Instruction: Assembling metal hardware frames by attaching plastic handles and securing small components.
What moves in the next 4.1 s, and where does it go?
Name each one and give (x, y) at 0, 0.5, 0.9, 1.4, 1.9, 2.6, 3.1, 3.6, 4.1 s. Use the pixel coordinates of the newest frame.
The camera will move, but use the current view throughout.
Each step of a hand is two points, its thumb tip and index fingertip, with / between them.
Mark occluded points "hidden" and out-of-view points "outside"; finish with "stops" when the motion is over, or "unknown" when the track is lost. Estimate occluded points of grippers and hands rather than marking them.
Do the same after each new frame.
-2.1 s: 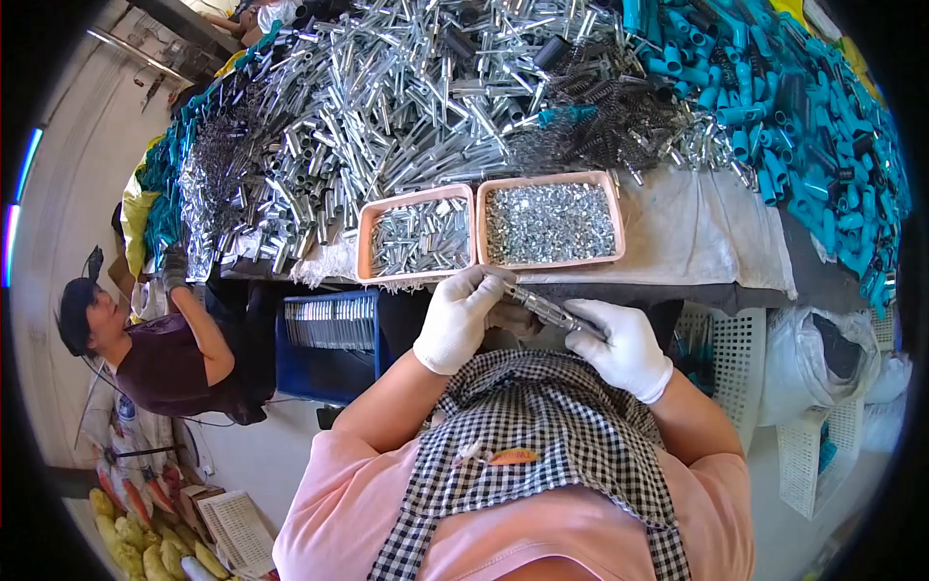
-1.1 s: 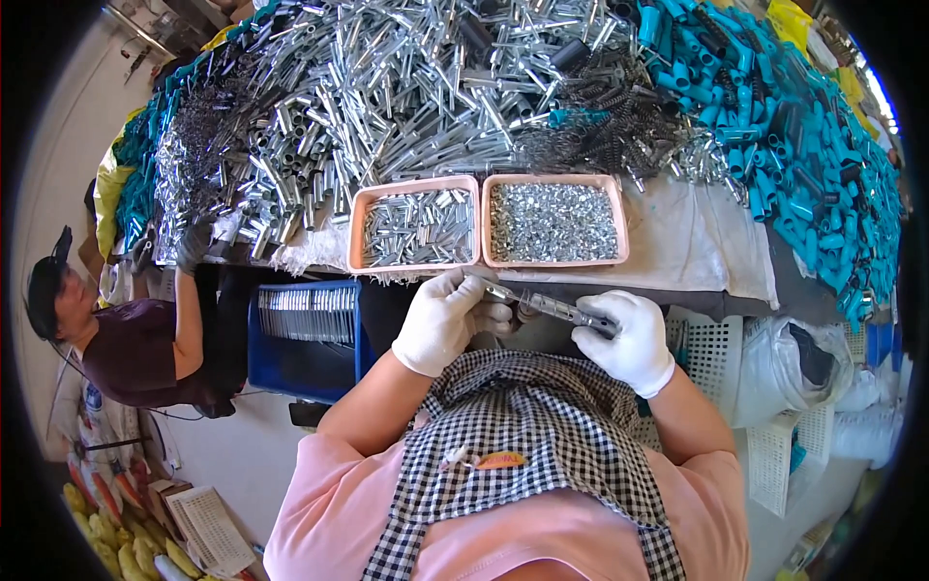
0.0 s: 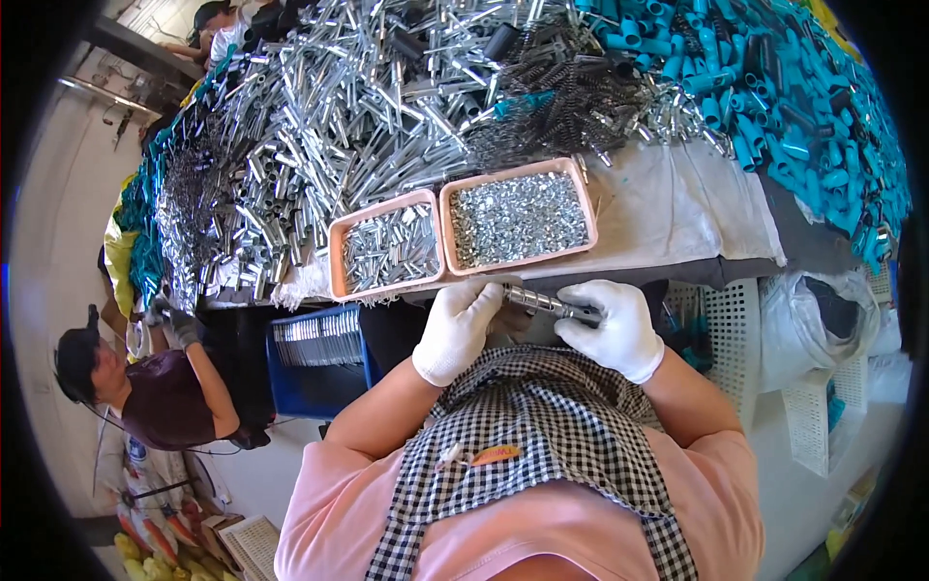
metal tube assembly: (546, 304) (651, 242) (730, 204) (764, 197) (724, 157) (619, 181) (625, 191) (625, 205) (566, 269)
teal plastic sleeve: hidden hidden hidden hidden hidden (654, 156) (577, 145) (420, 244) (441, 230)
left hand: (495, 280)/(519, 284) (612, 174)/(625, 181) (772, 127)/(750, 92) (762, 151)/(735, 92) (718, 142)/(706, 121) (617, 144)/(626, 133) (550, 161)/(546, 136) (391, 266)/(390, 245) (436, 250)/(427, 226)
right hand: (560, 330)/(564, 295) (652, 264)/(657, 240) (729, 222)/(729, 206) (760, 211)/(764, 200) (721, 174)/(718, 162) (623, 200)/(617, 182) (628, 212)/(621, 187) (627, 221)/(620, 210) (562, 290)/(560, 268)

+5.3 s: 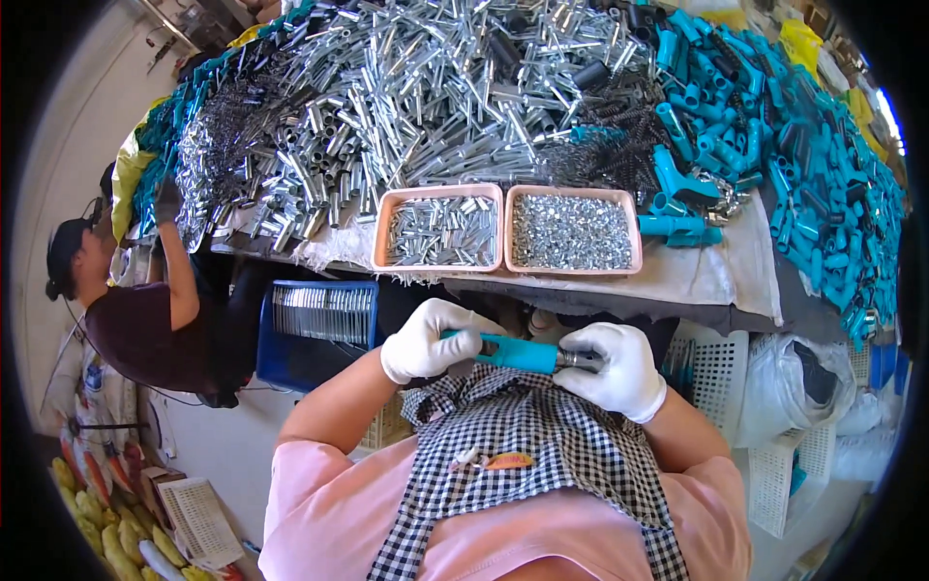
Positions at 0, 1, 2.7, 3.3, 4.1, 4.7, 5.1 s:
teal plastic sleeve: (508, 352) (517, 327) (556, 302) (540, 328) (582, 301) (573, 306) (576, 293)
left hand: (483, 335)/(498, 338) (501, 302)/(512, 319) (529, 307)/(527, 304) (524, 346)/(522, 303) (535, 250)/(525, 250) (544, 238)/(539, 236) (555, 234)/(551, 229)
right hand: (554, 378)/(562, 346) (513, 352)/(515, 320) (546, 319)/(546, 279) (554, 351)/(552, 309) (603, 340)/(597, 298) (595, 347)/(590, 308) (594, 332)/(593, 292)

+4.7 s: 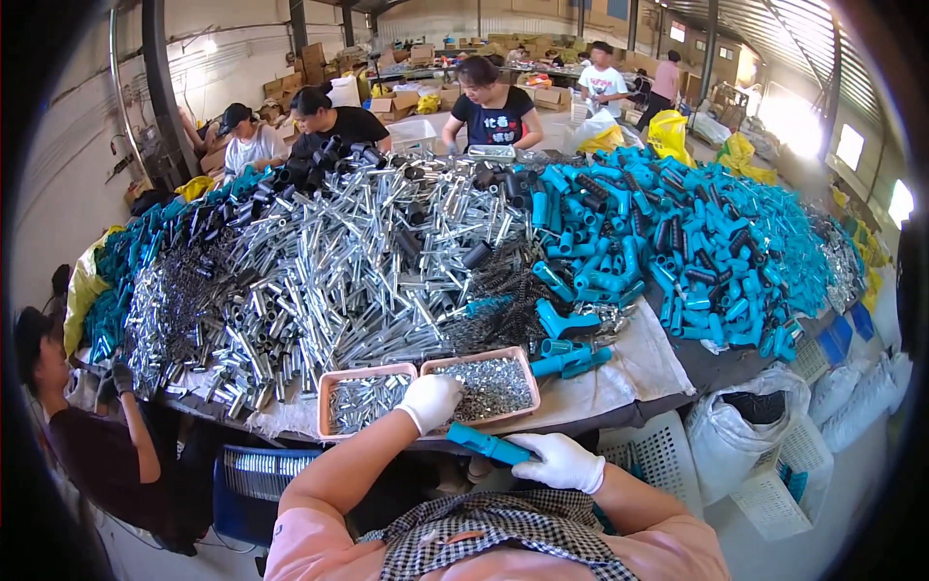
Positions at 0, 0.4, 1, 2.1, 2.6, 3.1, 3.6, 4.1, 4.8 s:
metal tube assembly: hidden hidden hidden (540, 462) (545, 464) (546, 475) hidden hidden (522, 447)
teal plastic sleeve: (489, 444) (491, 435) (507, 458) (506, 415) (505, 421) (512, 446) (494, 468) (458, 430) (492, 392)
black ribbed grip: (406, 243) (406, 243) (406, 243) (406, 243) (406, 243) (406, 243) (406, 243) (406, 243) (406, 214)
left hand: (460, 397)/(456, 396) (464, 393)/(461, 390) (480, 469)/(487, 439) (461, 397)/(454, 400) (470, 403)/(478, 399) (491, 445)/(490, 437) (474, 484)/(470, 465) (436, 436)/(416, 418) (418, 240)/(408, 233)
right hand: (515, 470)/(504, 443) (513, 461)/(506, 431) (518, 473)/(500, 455) (522, 443)/(510, 416) (527, 440)/(505, 426) (522, 455)/(498, 436) (509, 491)/(495, 454) (477, 457)/(464, 425) (515, 407)/(495, 409)

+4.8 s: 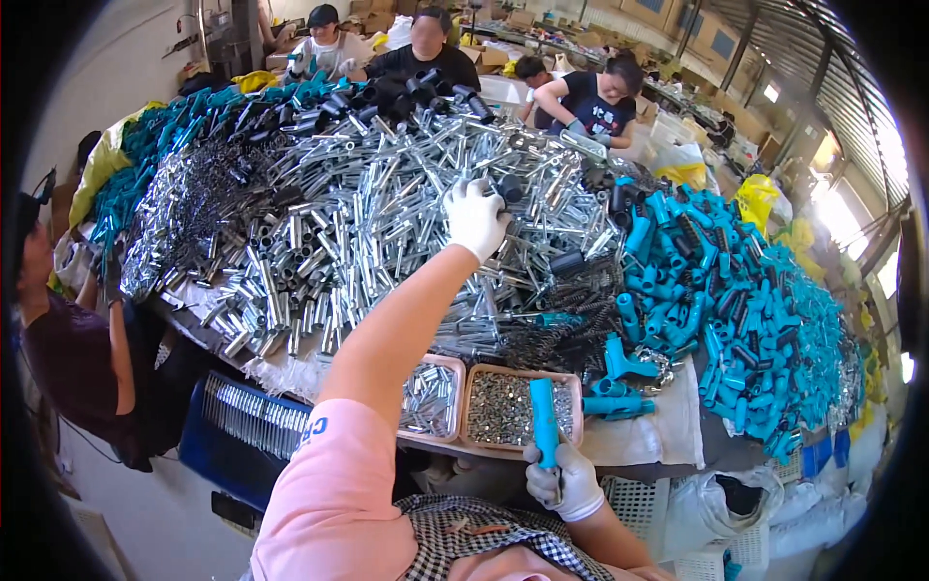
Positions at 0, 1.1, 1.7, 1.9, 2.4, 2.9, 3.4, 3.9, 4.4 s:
metal tube assembly: (556, 487) (548, 512) (503, 518) (465, 528) (448, 517) hidden hidden hidden hidden
teal plastic sleeve: (544, 421) (526, 452) (491, 473) (463, 487) (456, 488) (476, 428) (511, 450) (543, 468) (533, 463)
black ribbed grip: (508, 189) (497, 425) (493, 446) (472, 459) (465, 450) (471, 443) (529, 485) (539, 473) (527, 470)
teal plastic sleeve: (630, 411) (630, 411) (630, 411) (630, 411) (630, 411) (630, 411) (630, 411) (633, 427) (653, 419)
black coil spring: hidden hidden hidden hidden hidden (595, 366) (560, 479) (558, 461) (549, 456)
left hand: (506, 219)/(497, 207) (492, 444)/(504, 383) (479, 424)/(497, 402) (474, 422)/(490, 427) (471, 468)/(475, 469) (484, 469)/(473, 453) (516, 505)/(516, 488) (532, 494)/(535, 472) (522, 494)/(522, 471)
right hand: (566, 446)/(539, 438) (560, 477)/(517, 451) (500, 485)/(476, 473) (451, 496)/(434, 491) (573, 387)/(572, 369) (599, 378)/(596, 369) (555, 485)/(559, 459) (628, 438)/(636, 416) (652, 389)/(679, 362)

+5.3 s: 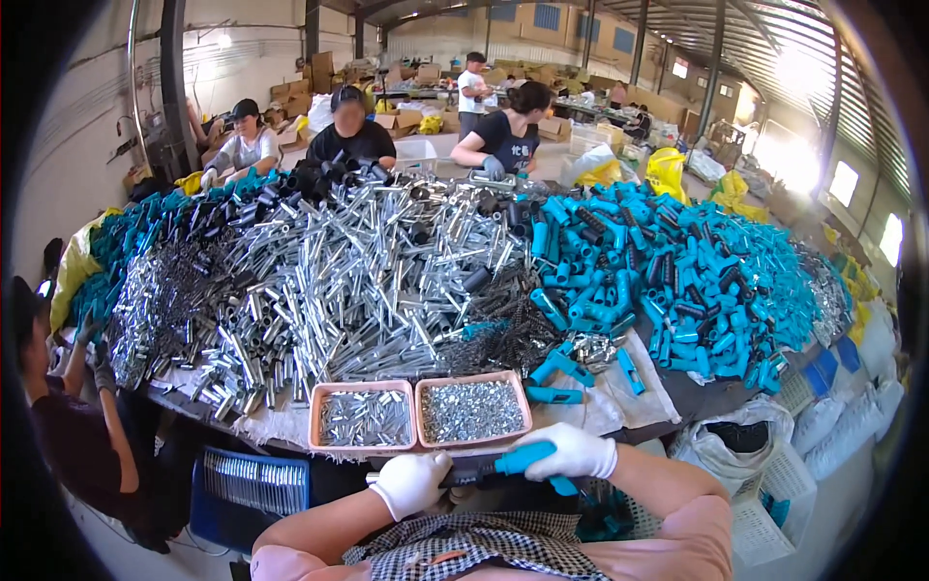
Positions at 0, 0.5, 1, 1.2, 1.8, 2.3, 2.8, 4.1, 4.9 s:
black ribbed grip: (462, 472) (451, 494) (414, 436) (437, 461) (439, 489) (449, 507) (431, 468) hidden hidden
teal pistol-shaped handle: (530, 460) (499, 491) (459, 441) (487, 462) (486, 476) (496, 497) (463, 454) (391, 515) hidden
left hand: (449, 491)/(440, 472) (443, 512)/(435, 494) (409, 441)/(410, 431) (425, 462)/(421, 452) (434, 492)/(429, 481) (447, 504)/(443, 490) (439, 487)/(437, 475) (431, 480)/(434, 473) (457, 490)/(467, 489)
right hand: (527, 479)/(506, 461) (502, 498)/(480, 483) (505, 468)/(489, 439) (504, 473)/(498, 432) (515, 439)/(496, 406) (511, 456)/(489, 432) (488, 473)/(472, 429) (590, 372)/(589, 362) (593, 353)/(591, 343)

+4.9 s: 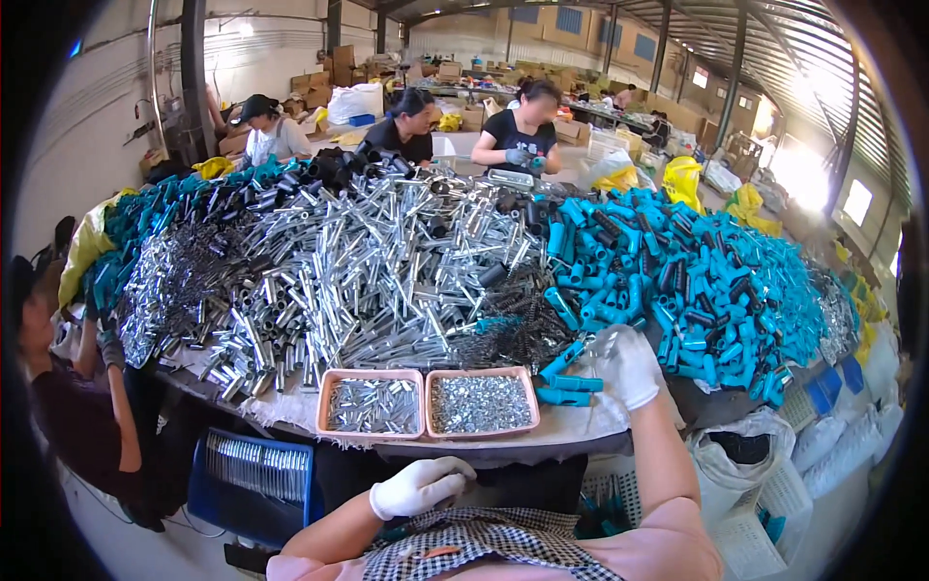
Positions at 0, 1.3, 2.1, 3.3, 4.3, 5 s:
small metal end cap: hidden (484, 480) hidden (491, 481) (503, 484) (494, 485)
left hand: (463, 480)/(472, 480) (482, 500)/(479, 484) (473, 500)/(475, 488) (484, 502)/(479, 489) (489, 509)/(487, 490) (474, 506)/(459, 497)
right hand: (604, 353)/(603, 343) (479, 489)/(475, 479) (482, 495)/(471, 493) (482, 502)/(477, 472) (492, 499)/(498, 477) (492, 502)/(494, 479)

